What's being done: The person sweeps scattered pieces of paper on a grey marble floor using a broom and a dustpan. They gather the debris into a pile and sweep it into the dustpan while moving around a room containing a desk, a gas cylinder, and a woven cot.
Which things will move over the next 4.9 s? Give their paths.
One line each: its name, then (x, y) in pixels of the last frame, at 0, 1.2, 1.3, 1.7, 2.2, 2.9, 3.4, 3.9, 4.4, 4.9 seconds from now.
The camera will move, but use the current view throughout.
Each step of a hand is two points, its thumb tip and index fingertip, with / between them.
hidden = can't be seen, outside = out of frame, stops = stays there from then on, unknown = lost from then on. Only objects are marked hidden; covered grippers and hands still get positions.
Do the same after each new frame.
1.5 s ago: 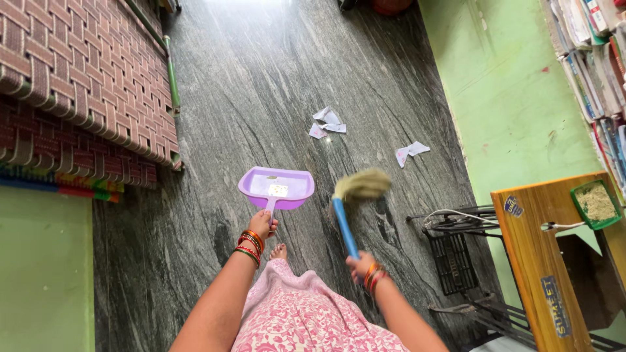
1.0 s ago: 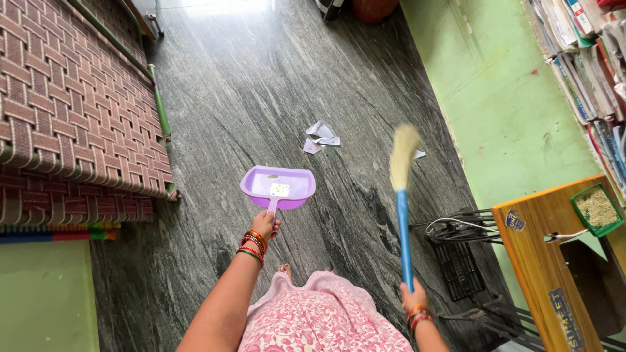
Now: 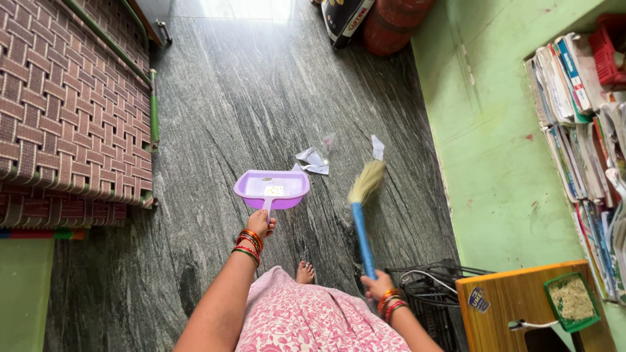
purple plastic dustpan: (272, 189) (258, 179) (255, 182) (258, 183) (238, 184) (248, 169) (255, 173) (253, 172) (185, 158) (165, 131)
grass broom with blue handle: (357, 210) (342, 185) (354, 173) (312, 160) (285, 181) (331, 187) (388, 181) (283, 157) (249, 153) (284, 94)
white paper scrap: (378, 148) (390, 141) stops
triangular paper scrap with pink marks: (330, 143) (211, 153) (220, 160) (230, 202) (288, 161) (360, 108) (387, 95) stops
long white paper scrap: (318, 169) (354, 167) (357, 164) (362, 162) (362, 162) (362, 162) (404, 150) (406, 161) stops
wide white paper scrap: (310, 155) (339, 189) (340, 197) (332, 199) (332, 199) (332, 199) (379, 179) (385, 162) stops
small paper scrap with pink marks: (298, 168) (333, 152) (345, 153) (396, 158) (391, 149) (391, 149) (391, 149) hidden hidden hidden
left hand: (266, 209)/(273, 213) (254, 203)/(261, 202) (253, 204)/(260, 204) (255, 206)/(262, 206) (236, 208)/(244, 207) (244, 192)/(253, 192) (253, 196)/(261, 196) (249, 191)/(257, 191) (185, 181)/(195, 179) (163, 155)/(174, 154)
right hand: (359, 274)/(364, 276) (387, 235)/(382, 228) (393, 229)/(382, 219) (370, 244)/(360, 230) (336, 212)/(343, 210) (388, 250)/(379, 237) (411, 233)/(407, 218) (338, 220)/(329, 210) (305, 185)/(302, 183) (297, 159)/(300, 142)

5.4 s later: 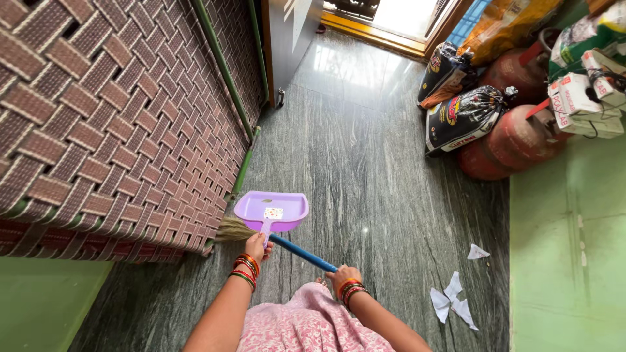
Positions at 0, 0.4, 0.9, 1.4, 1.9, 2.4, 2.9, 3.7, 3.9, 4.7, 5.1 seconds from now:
purple plastic dustpan: (271, 210) (282, 189) (311, 155) (312, 121) (297, 100) (300, 86) (299, 73) (290, 37) (286, 15) outside outside
grass broom with blue handle: (277, 240) (361, 221) (379, 163) (320, 148) (403, 149) (331, 95) (362, 90) (302, 64) (306, 41) outside outside
left hand: (262, 232)/(270, 232) (274, 209)/(282, 213) (301, 173)/(307, 175) (301, 136)/(307, 140) (288, 116)/(293, 120) (291, 102)/(296, 105) (291, 90)/(296, 93) (281, 49)/(286, 55) (278, 28)/(282, 33) outside outside
right hand: (336, 279)/(327, 275) (387, 287)/(377, 267) (377, 238)/(380, 219) (356, 182)/(355, 184) (389, 186)/(395, 176) (357, 146)/(354, 140) (376, 133)/(371, 126) (329, 93)/(320, 91) (332, 82)/(327, 80) (353, 12)/(361, 22) (374, 19)/(373, 19)

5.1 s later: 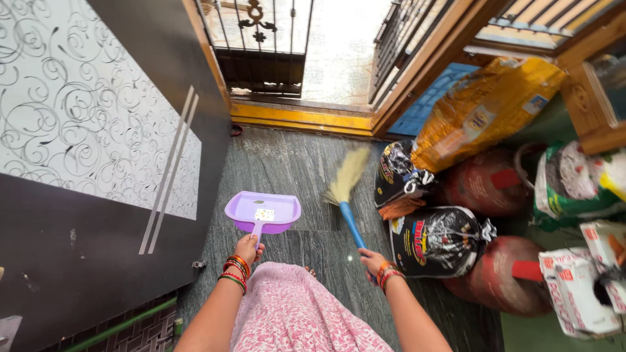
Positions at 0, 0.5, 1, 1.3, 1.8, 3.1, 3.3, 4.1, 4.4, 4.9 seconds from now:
purple plastic dustpan: (263, 211) (291, 199) (303, 216) (304, 220) (342, 236) (342, 268) (324, 273) (334, 319) (347, 329) outside
grass broom with blue handle: (345, 208) (356, 242) (345, 243) (367, 277) (419, 312) (352, 310) (371, 309) outside outside outside
left hand: (255, 235)/(262, 237) (279, 222)/(285, 223) (288, 231)/(293, 235) (294, 235)/(297, 240) (328, 251)/(331, 255) (324, 285)/(328, 292) (312, 289)/(316, 295) (319, 331)/(321, 338) (328, 346)/(331, 351) outside
right hand: (360, 260)/(356, 249) (352, 311)/(354, 298) (354, 310)/(351, 296) (364, 347)/(365, 331) outside outside outside outside outside outside

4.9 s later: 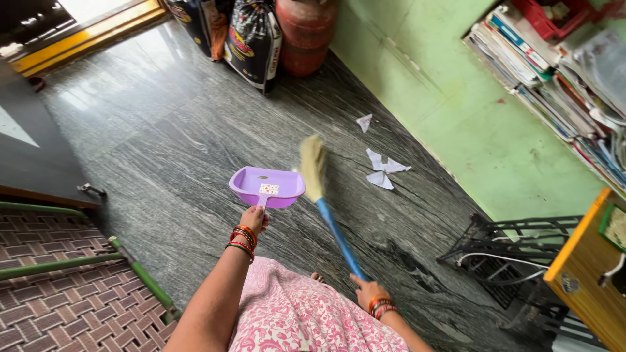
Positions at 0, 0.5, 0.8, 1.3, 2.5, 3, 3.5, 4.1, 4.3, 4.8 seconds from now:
purple plastic dustpan: (267, 187) (298, 189) (299, 189) (300, 207) (371, 206) (357, 211) (343, 217) (318, 230) (310, 229) (284, 215)
grass broom with blue handle: (324, 207) (392, 239) (416, 239) (374, 252) (440, 216) (436, 202) (398, 206) (365, 257) (358, 221) (325, 209)
white paper scrap: (375, 159) (375, 159) (375, 159) (375, 159) (375, 159) (359, 128) (336, 123) stops
triangular paper scrap with pink marks: (364, 122) (364, 122) (364, 122) (364, 122) (364, 122) (402, 126) (370, 122) stops
long white paper scrap: (395, 166) (395, 166) (395, 166) (395, 166) (395, 166) (350, 144) (357, 121) stops
wide white paper scrap: (379, 180) (379, 180) (379, 180) (379, 180) (379, 180) (344, 149) (320, 157) stops
left hand: (262, 203)/(267, 208) (292, 205)/(296, 211) (290, 209)/(295, 213) (292, 225)/(297, 228) (360, 223)/(363, 230) (351, 228)/(356, 233) (340, 234)/(344, 240) (315, 251)/(321, 251) (307, 250)/(312, 252) (279, 236)/(285, 239)
right hand: (358, 290)/(353, 274) (436, 299)/(437, 292) (450, 334)/(457, 315) (380, 300)/(383, 307) (436, 249)/(439, 254) (460, 280)/(460, 283) (422, 255)/(425, 258) (399, 298)/(404, 301) (383, 261)/(386, 266) (375, 283)/(364, 271)

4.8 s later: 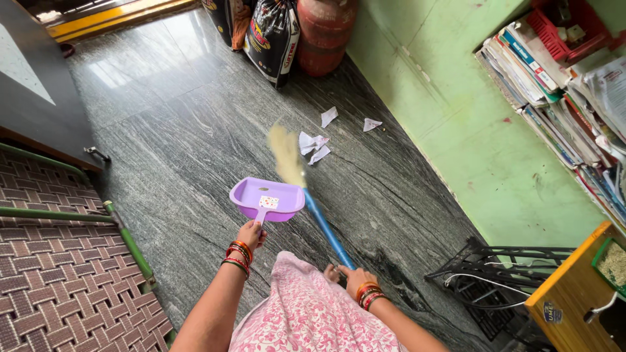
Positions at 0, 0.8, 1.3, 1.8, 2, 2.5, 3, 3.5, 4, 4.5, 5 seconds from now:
purple plastic dustpan: (267, 199) (264, 187) (274, 170) (275, 154) (276, 141) (264, 127) (278, 116) (290, 134) (293, 167) (307, 196) (317, 221)
grass broom with blue handle: (309, 198) (329, 176) (349, 191) (318, 162) (314, 163) (321, 122) (340, 167) (362, 180) (359, 170) (384, 254) (381, 212)
white paper scrap: (329, 116) (329, 116) (329, 116) (340, 86) (343, 92) stops
triangular paper scrap with pink marks: (371, 124) (371, 124) (371, 124) (371, 124) (371, 124) (371, 124) (371, 124) (371, 124) (370, 104) (368, 126) (368, 126)
long white paper scrap: (320, 154) (320, 154) (320, 154) (320, 154) (320, 154) (320, 154) (320, 154) (320, 154) (352, 111) (354, 121) (354, 121)
wide white paper scrap: (306, 143) (306, 143) (306, 143) (327, 74) (329, 84) stops
left hand: (260, 220)/(265, 223) (261, 206)/(267, 209) (268, 191)/(274, 195) (268, 173)/(273, 176) (266, 162)/(272, 165) (255, 145)/(260, 149) (268, 132)/(273, 137) (279, 154)/(285, 156) (281, 189)/(287, 190) (293, 217)/(298, 217) (301, 240)/(307, 241)
right hand: (350, 276)/(341, 264) (372, 258)/(364, 248) (397, 238)/(389, 235) (356, 232)/(352, 222) (352, 216)/(347, 208) (347, 200)/(341, 192) (374, 215)/(371, 214) (377, 251)/(388, 233) (377, 231)/(382, 222) (385, 316)/(392, 313) (394, 292)/(396, 293)

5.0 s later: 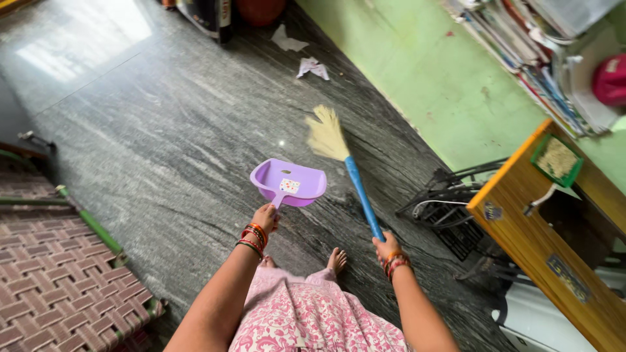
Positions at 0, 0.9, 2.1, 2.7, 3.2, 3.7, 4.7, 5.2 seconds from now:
purple plastic dustpan: (289, 183) (351, 195) (290, 293) (260, 326) (237, 340) (209, 301) (81, 265) (73, 219)
grass broom with blue handle: (351, 165) (430, 221) (329, 269) (291, 262) (276, 276) (286, 208) (206, 171) (114, 225)
left hand: (274, 204)/(282, 205) (336, 216)/(341, 217) (294, 324)/(297, 315) outside/(273, 345) outside (221, 332)/(224, 322) (92, 295)/(98, 286) (82, 255)/(91, 246)
right hand: (371, 239)/(374, 239) (418, 269)/(422, 274) (397, 290)/(400, 284) (369, 310)/(354, 297) (345, 291)/(344, 285) (347, 267)/(333, 251) (252, 214)/(240, 203) (180, 225)/(190, 216)

